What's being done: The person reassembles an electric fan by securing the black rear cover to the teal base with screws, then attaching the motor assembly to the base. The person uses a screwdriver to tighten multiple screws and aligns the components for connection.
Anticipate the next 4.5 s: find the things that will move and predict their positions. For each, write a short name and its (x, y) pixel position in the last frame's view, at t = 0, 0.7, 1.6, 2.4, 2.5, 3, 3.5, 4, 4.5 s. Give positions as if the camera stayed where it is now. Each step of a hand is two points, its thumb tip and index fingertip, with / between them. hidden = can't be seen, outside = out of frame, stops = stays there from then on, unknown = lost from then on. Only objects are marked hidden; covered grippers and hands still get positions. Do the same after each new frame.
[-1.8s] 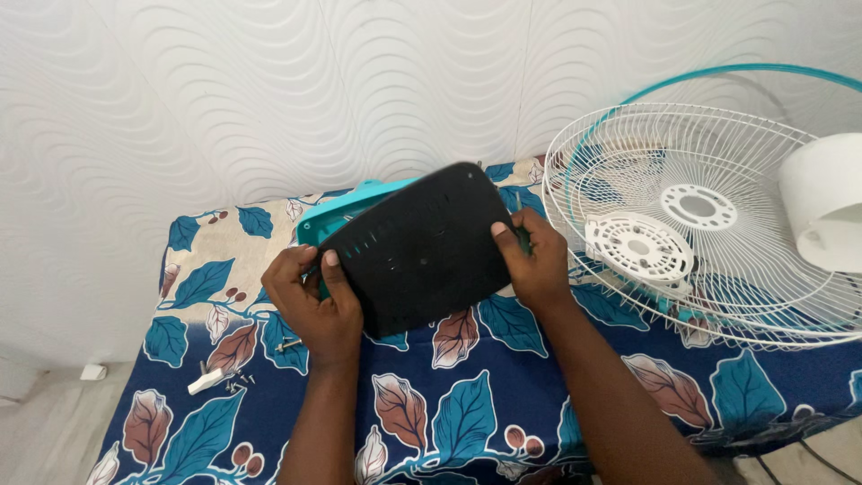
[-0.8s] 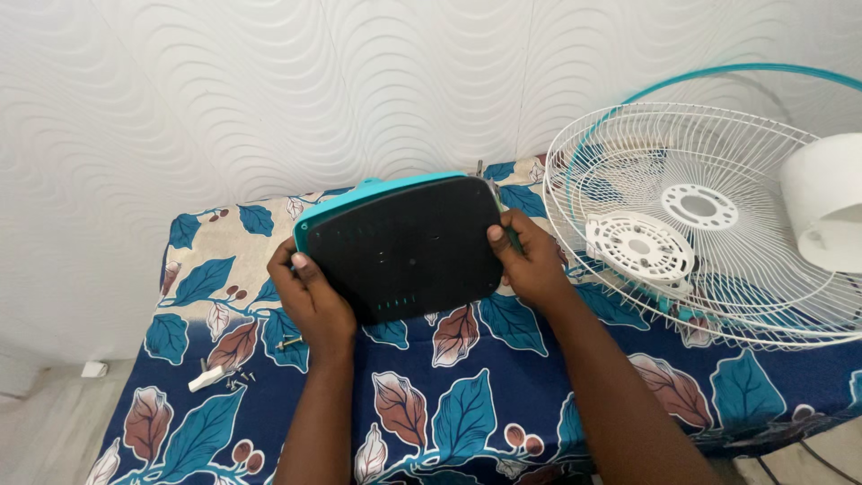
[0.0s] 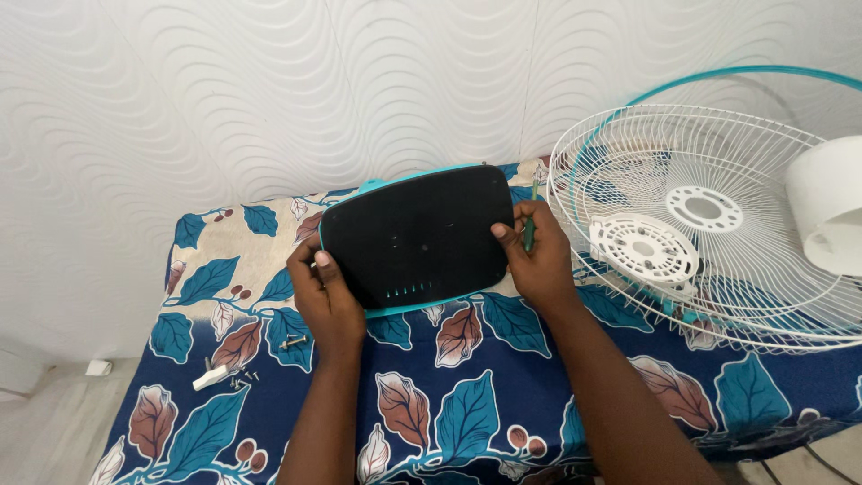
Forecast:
green screwdriver: (529, 225) (536, 221) (534, 224) (529, 225) (528, 225) (508, 224) stops
left hand: (322, 253)/(322, 241) (314, 249)/(322, 234) (342, 249)/(321, 241) (340, 245)/(331, 234) (339, 246)/(330, 232) (333, 243)/(326, 232) (329, 242)/(320, 232) (330, 244)/(323, 236) (315, 314)/(299, 304)
right hand: (492, 225)/(511, 219) (507, 216)/(513, 212) (499, 222)/(515, 219) (496, 222)/(511, 218) (495, 223)/(507, 215) (480, 239)/(496, 207) (470, 256)/(496, 208) stops

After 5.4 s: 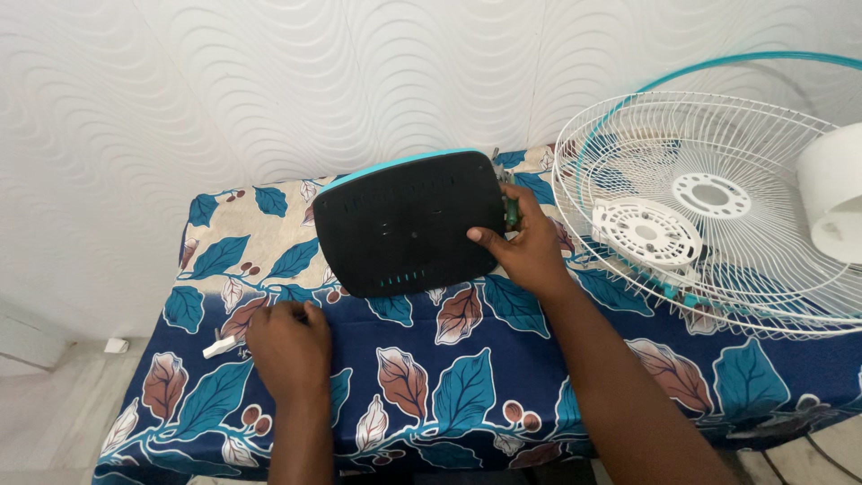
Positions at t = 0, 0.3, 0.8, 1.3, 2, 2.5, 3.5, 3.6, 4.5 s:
left hand: (309, 306)/(300, 312) (320, 306)/(304, 311) (328, 296)/(317, 294) (330, 214)/(315, 211) (331, 200)/(316, 197) (326, 205)/(321, 198) (325, 207)/(320, 197) (331, 208)/(317, 203) (328, 203)/(319, 206)

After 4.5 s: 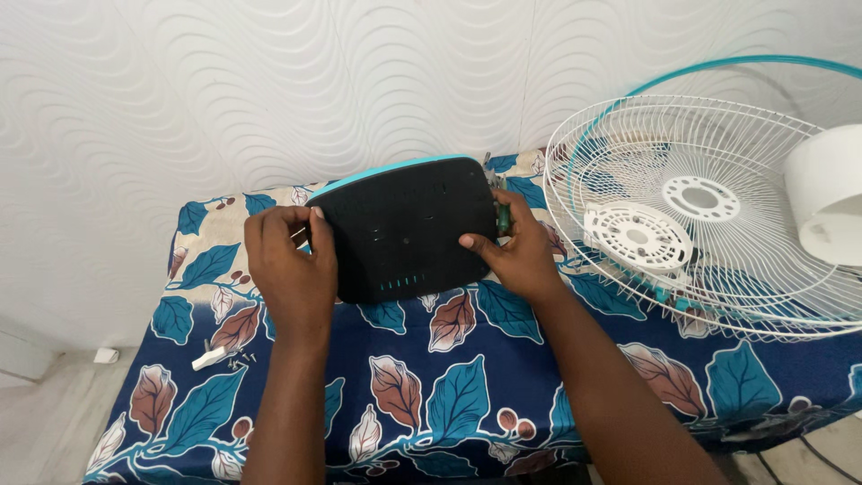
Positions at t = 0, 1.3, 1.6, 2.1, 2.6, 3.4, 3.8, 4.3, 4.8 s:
green screwdriver: (502, 212) (520, 205) (490, 204) (382, 243) (271, 259) (284, 250) (289, 252) (287, 246) (305, 224)
left hand: (317, 213)/(308, 216) (326, 224)/(305, 208) (427, 243)/(411, 217) (378, 259)/(364, 241) (273, 271)/(256, 263) (290, 255)/(274, 251) (297, 256)/(280, 251) (296, 241)/(287, 246) (301, 248)/(299, 233)
right hand: (461, 240)/(483, 193) (490, 213)/(519, 178) (479, 231)/(475, 184) (478, 222)/(508, 175) (456, 222)/(482, 187) stops

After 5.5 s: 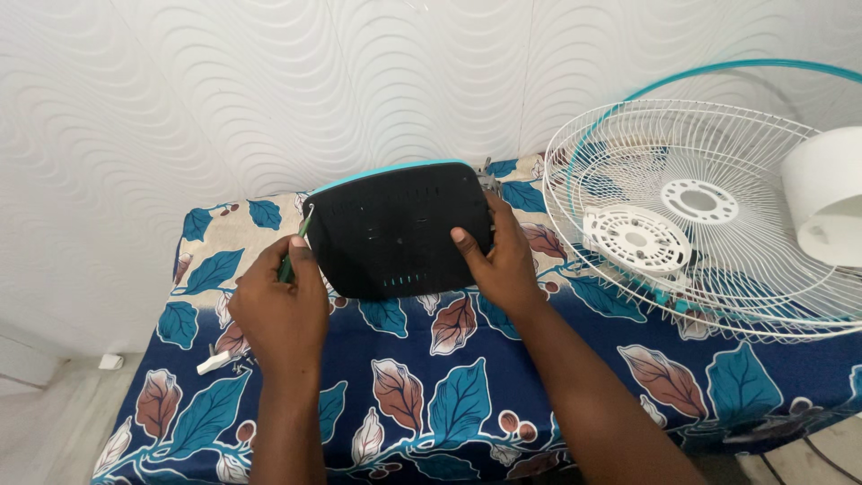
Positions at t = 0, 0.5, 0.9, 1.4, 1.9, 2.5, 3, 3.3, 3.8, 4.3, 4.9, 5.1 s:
green screwdriver: (296, 240) (296, 238) (293, 240) (297, 227) (290, 232) (301, 220) (291, 228) (294, 229) (294, 225) (298, 218) (298, 236) (270, 257)
left hand: (296, 241)/(294, 240) (293, 237)/(291, 238) (289, 237)/(290, 240) (287, 219)/(297, 254) (294, 227)/(286, 239) (290, 222)/(295, 251) (292, 231)/(287, 229) (301, 224)/(293, 234) (297, 220)/(290, 235) (299, 222)/(291, 232) (300, 237)/(292, 252) (271, 268)/(263, 281)
right hand: (452, 231)/(478, 190) (454, 230)/(476, 193) (451, 230)/(475, 192) (454, 232)/(470, 197) (453, 236)/(464, 197) (455, 235)/(463, 195) (454, 235)/(459, 194) (455, 235)/(460, 195) stops

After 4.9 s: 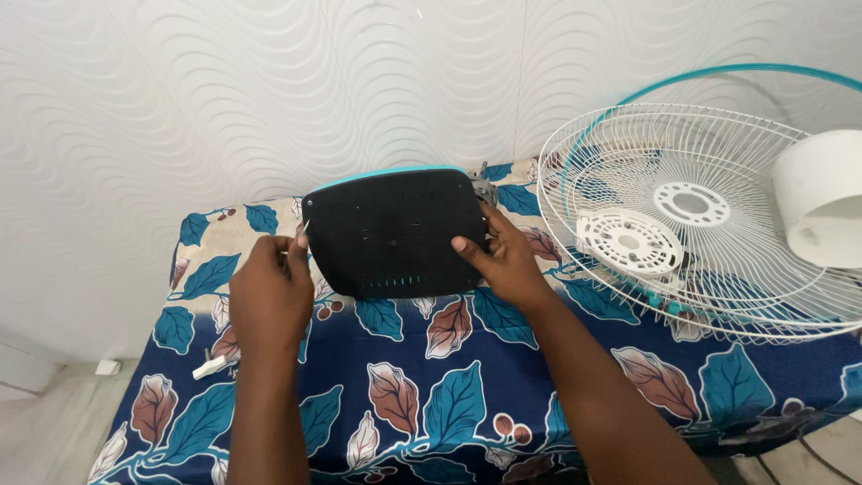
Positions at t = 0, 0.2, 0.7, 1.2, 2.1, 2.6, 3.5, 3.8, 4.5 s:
green screwdriver: (298, 238) (270, 260) (224, 335) (243, 338) (320, 289) (322, 292) (316, 287) (326, 289) (323, 304)
left hand: (299, 240)/(291, 255) (270, 270)/(263, 284) (250, 344)/(234, 344) (259, 365)/(249, 359) (339, 294)/(330, 291) (343, 295)/(338, 288) (340, 291)/(329, 298) (344, 290)/(334, 293) (327, 311)/(317, 294)

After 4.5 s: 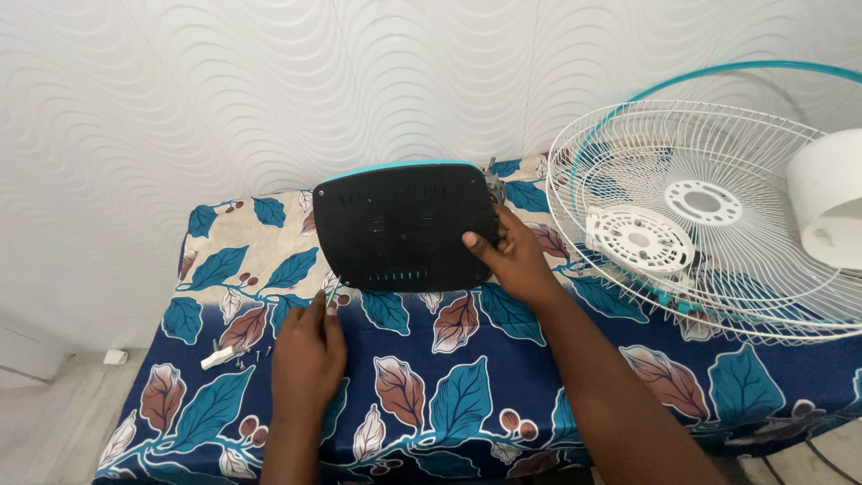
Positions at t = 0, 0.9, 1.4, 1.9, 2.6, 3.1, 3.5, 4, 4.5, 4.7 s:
green screwdriver: (329, 299) (347, 314) (334, 317) (330, 313) (334, 309) (339, 296) stops
left hand: (332, 306)/(322, 289) (345, 321)/(338, 313) (337, 319)/(332, 311) (331, 315)/(329, 305) (339, 310)/(338, 300) (329, 296)/(337, 307) (336, 300)/(330, 304) (325, 291)/(333, 308) (327, 295)/(340, 316) (330, 294)/(332, 310)

